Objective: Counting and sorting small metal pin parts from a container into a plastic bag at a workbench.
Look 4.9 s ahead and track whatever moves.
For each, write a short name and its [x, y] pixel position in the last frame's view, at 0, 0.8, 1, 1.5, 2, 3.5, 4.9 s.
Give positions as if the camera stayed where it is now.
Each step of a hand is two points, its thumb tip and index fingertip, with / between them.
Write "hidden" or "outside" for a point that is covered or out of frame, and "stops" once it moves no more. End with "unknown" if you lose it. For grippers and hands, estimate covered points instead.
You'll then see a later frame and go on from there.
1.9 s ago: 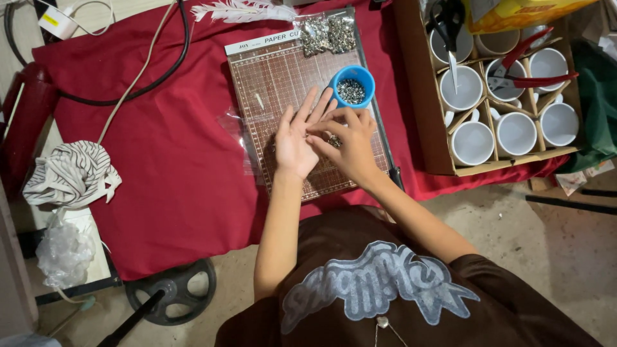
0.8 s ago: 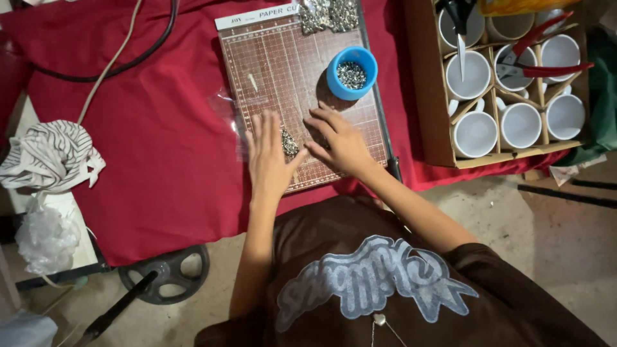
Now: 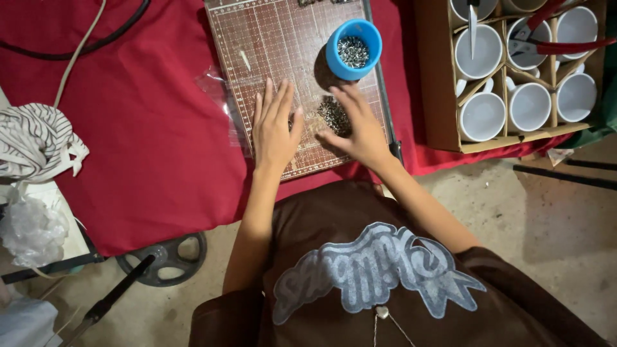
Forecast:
small clear plastic bag: [218, 96] [218, 96] [218, 96] [218, 96] [218, 96] [218, 96] [198, 52]
pile of small silver pin parts: [335, 114] [346, 102] [346, 102] [346, 102] [346, 102] hidden [338, 109]
left hand: [299, 108]/[290, 83] [177, 183]/[191, 137] [172, 201]/[185, 155] [226, 182]/[229, 158] [316, 151]/[266, 113] [264, 104]/[274, 83] [221, 61]/[212, 67]
right hand: [323, 130]/[338, 86] [397, 105]/[392, 90] [455, 106]/[451, 86] [453, 148]/[435, 135] [409, 161]/[397, 160] [316, 110]/[323, 91] [350, 124]/[357, 100]

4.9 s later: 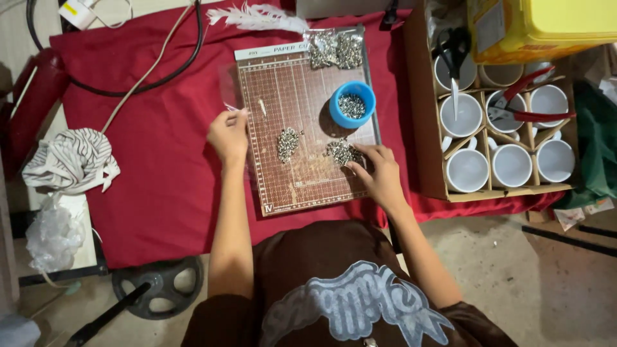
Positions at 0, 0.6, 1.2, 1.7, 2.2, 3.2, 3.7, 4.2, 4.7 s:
small clear plastic bag: [234, 99] [284, 136] [268, 142] [303, 183] [326, 172] [311, 183] [303, 182] [309, 190] [319, 179]
left hand: [248, 110]/[239, 114] [276, 129]/[280, 132] [299, 163]/[289, 154] [306, 206]/[315, 120] [319, 178]/[316, 148] [319, 181]/[334, 163] [322, 189]/[331, 166] [315, 208]/[330, 175] [321, 193]/[325, 171]
right hand: [351, 165]/[357, 146] [296, 151]/[299, 128] [300, 154]/[298, 145] [323, 170]/[314, 161] [340, 168]/[345, 152] [333, 160]/[324, 158] [328, 188]/[304, 178] [332, 209]/[297, 189] [325, 207]/[302, 184]

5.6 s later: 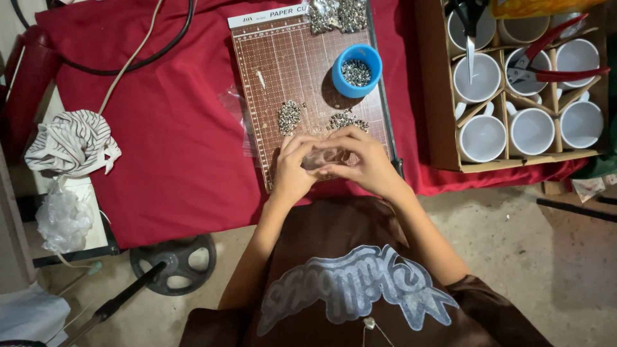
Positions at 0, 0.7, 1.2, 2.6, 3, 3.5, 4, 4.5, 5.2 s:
small clear plastic bag: [322, 158] [314, 159] [311, 158] [311, 159] [314, 159] [308, 154] [315, 152] [299, 150] [312, 142]
left hand: [332, 169]/[320, 147] [323, 167]/[315, 143] [326, 170]/[317, 136] [327, 171]/[318, 139] [326, 171]/[317, 139] [324, 166]/[316, 136] [325, 166]/[318, 135] [313, 162]/[300, 131] [323, 156]/[315, 124]
right hand: [326, 171]/[323, 142] [345, 160]/[349, 121] [359, 139]/[360, 130] [362, 135]/[364, 128] [334, 158]/[334, 145] [352, 152]/[357, 146] [346, 147]/[349, 140] [336, 158]/[339, 150] [352, 136]/[357, 127]

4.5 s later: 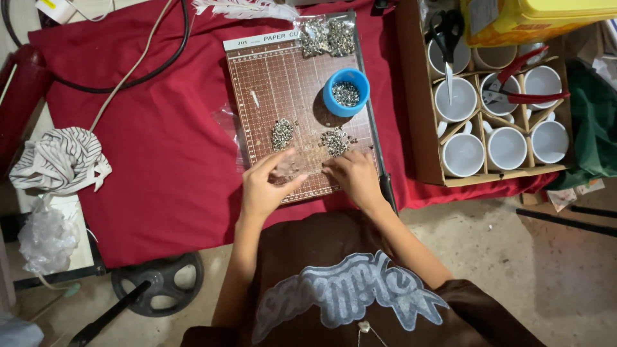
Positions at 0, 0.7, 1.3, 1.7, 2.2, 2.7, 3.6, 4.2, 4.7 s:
small clear plastic bag: [291, 166] [303, 157] stops
left hand: [305, 176]/[292, 148] [314, 170]/[305, 140] [319, 173]/[311, 141] [323, 172]/[312, 141] [321, 170]/[312, 139] stops
right hand: [326, 173]/[328, 165] [341, 151]/[344, 143] [341, 152]/[340, 141] [327, 157]/[323, 141] [342, 155]/[342, 149] [343, 150]/[348, 146] [332, 156]/[334, 151] [336, 148]/[338, 142] [327, 161]/[333, 154]

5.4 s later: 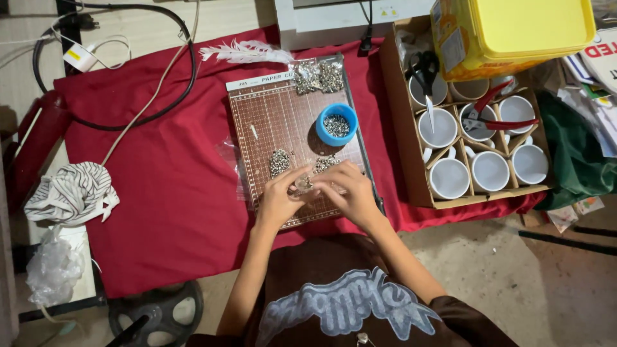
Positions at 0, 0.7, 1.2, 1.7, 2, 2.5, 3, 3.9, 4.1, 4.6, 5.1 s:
right hand: [320, 186]/[319, 178] [330, 173]/[331, 166] [323, 194]/[326, 185] [322, 179]/[323, 170] [330, 179]/[332, 171] [331, 176]/[335, 171] [327, 178]/[328, 173] [321, 180]/[322, 172] [319, 182]/[323, 175] [322, 174]/[320, 165] [326, 179]/[329, 174]

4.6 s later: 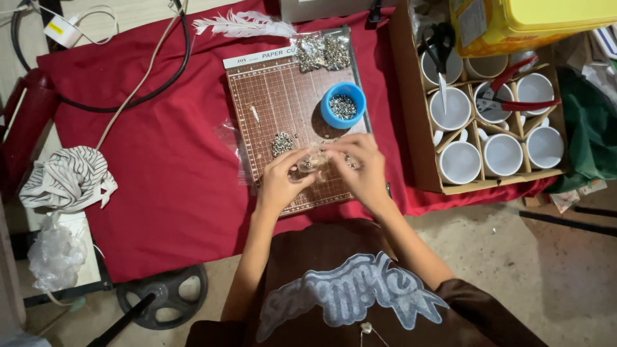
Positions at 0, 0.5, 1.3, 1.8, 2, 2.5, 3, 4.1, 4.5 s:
pile of small silver pin parts: [337, 154] [330, 148] [329, 146] [330, 147] [329, 147] [325, 150] [306, 166] stops
right hand: [327, 158]/[324, 149] [330, 161]/[333, 156] [322, 168]/[326, 160] [326, 166]/[327, 158] [329, 157]/[331, 152] [328, 153]/[328, 146] [329, 157]/[326, 148] [322, 155]/[321, 145] [320, 162]/[312, 150]

